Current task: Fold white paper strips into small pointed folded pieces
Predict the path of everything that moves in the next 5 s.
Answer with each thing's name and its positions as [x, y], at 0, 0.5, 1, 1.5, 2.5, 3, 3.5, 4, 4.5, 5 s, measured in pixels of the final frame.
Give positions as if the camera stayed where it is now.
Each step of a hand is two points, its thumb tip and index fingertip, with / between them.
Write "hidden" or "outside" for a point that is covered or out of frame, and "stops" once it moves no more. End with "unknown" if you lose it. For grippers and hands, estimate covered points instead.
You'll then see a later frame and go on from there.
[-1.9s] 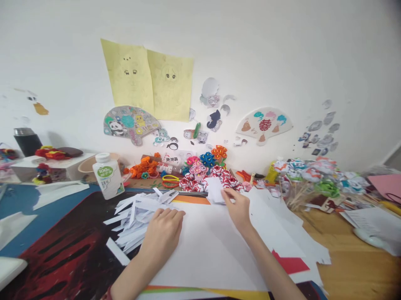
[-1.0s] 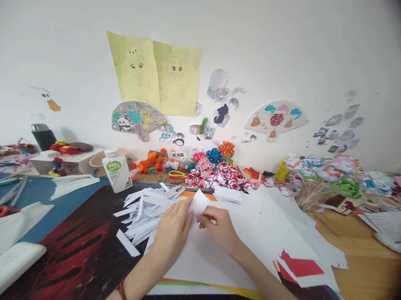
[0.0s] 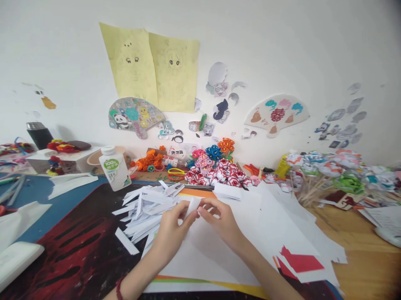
white paper strip: [192, 209] [195, 217] [195, 218] [194, 219] [194, 220] [194, 220] [195, 222] [193, 241] [194, 239] [198, 233]
left hand: [197, 210]/[199, 213] [199, 211]/[200, 218] [198, 211]/[199, 216] [197, 211]/[197, 215] [197, 212]/[196, 217] [197, 213]/[195, 218] [198, 212]/[197, 218] [196, 210]/[195, 219] [196, 210]/[196, 222] [197, 212]/[198, 223]
right hand: [200, 209]/[198, 206] [201, 208]/[202, 212] [201, 210]/[202, 214] [202, 210]/[201, 212] [201, 211]/[200, 213] [201, 211]/[200, 214] [202, 210]/[200, 214] [198, 218]/[199, 224] [199, 214]/[201, 221] [203, 210]/[204, 217]

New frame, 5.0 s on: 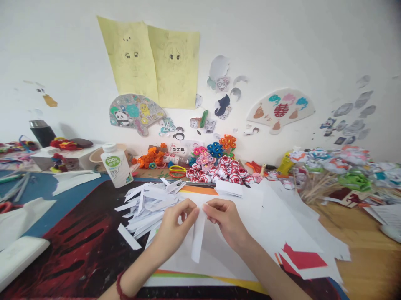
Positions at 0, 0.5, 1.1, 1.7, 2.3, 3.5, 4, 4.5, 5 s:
white paper strip: [199, 229] [203, 220] [209, 211] [210, 206] [208, 205] [201, 223] [201, 219] [202, 215] [203, 217]
left hand: [198, 208]/[199, 219] [200, 213]/[199, 223] [201, 215]/[200, 228] [199, 211]/[191, 230] [201, 210]/[195, 231] [187, 206]/[186, 208] [187, 207]/[191, 204] [191, 197]/[191, 205] [195, 202]/[194, 207]
right hand: [204, 207]/[205, 214] [211, 199]/[213, 206] [219, 192]/[221, 200] [220, 191]/[222, 199] [213, 203]/[204, 201] [196, 213]/[214, 219] [197, 210]/[212, 220] [200, 208]/[206, 221] [200, 209]/[211, 221]

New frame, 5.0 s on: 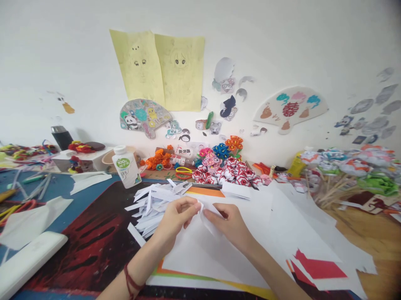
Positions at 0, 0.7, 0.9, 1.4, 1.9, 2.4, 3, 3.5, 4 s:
white paper strip: [210, 218] [209, 221] [209, 223] [211, 220] [212, 223] [213, 223] [214, 225] stops
left hand: [201, 204]/[200, 208] [201, 203]/[198, 209] [202, 204]/[195, 213] [201, 207]/[199, 212] [202, 209]/[199, 214] [203, 210]/[199, 215] [205, 211]/[201, 215] [205, 211]/[203, 218] [201, 207]/[202, 214]
right hand: [206, 210]/[217, 223] [206, 212]/[212, 224] [205, 213]/[219, 225] [207, 211]/[218, 223] [206, 212]/[215, 225] [206, 212]/[216, 226] [206, 216]/[214, 227] [208, 214]/[229, 219] [208, 215]/[229, 220]

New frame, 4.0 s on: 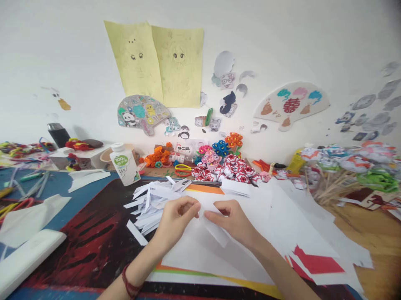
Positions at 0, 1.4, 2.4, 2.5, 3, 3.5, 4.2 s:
white paper strip: [214, 225] [214, 233] [214, 238] [214, 236] [225, 217] [211, 223] [205, 187]
left hand: [200, 205]/[200, 211] [202, 208]/[201, 217] [202, 210]/[199, 220] [202, 210]/[199, 221] [200, 215]/[200, 225] [201, 207]/[201, 212] [194, 196]/[189, 202]
right hand: [207, 213]/[228, 217] [206, 215]/[225, 220] [204, 214]/[218, 222] [205, 213]/[220, 221] [218, 197]/[221, 203] [207, 208]/[224, 216] [210, 202]/[208, 197]

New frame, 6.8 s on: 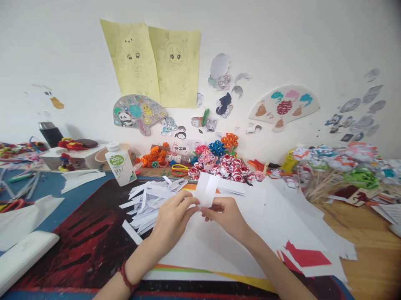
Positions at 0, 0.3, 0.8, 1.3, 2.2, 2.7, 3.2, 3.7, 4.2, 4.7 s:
left hand: [196, 206]/[199, 204] [196, 207]/[197, 207] [197, 207]/[196, 197] [200, 206]/[196, 212] [200, 205]/[199, 216] [205, 209]/[202, 222] [204, 209]/[202, 222] [203, 211]/[198, 225] [202, 210]/[196, 223] [200, 207]/[195, 220]

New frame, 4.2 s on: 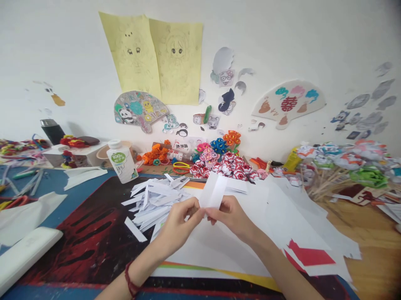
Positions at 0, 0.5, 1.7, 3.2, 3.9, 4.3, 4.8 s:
white paper strip: [212, 193] [213, 194] [210, 197] [205, 212] [207, 216] [208, 219] [208, 221]
left hand: [204, 208]/[199, 221] [202, 205]/[198, 218] [201, 204]/[199, 214] [199, 197]/[200, 202] [202, 202]/[201, 206] stops

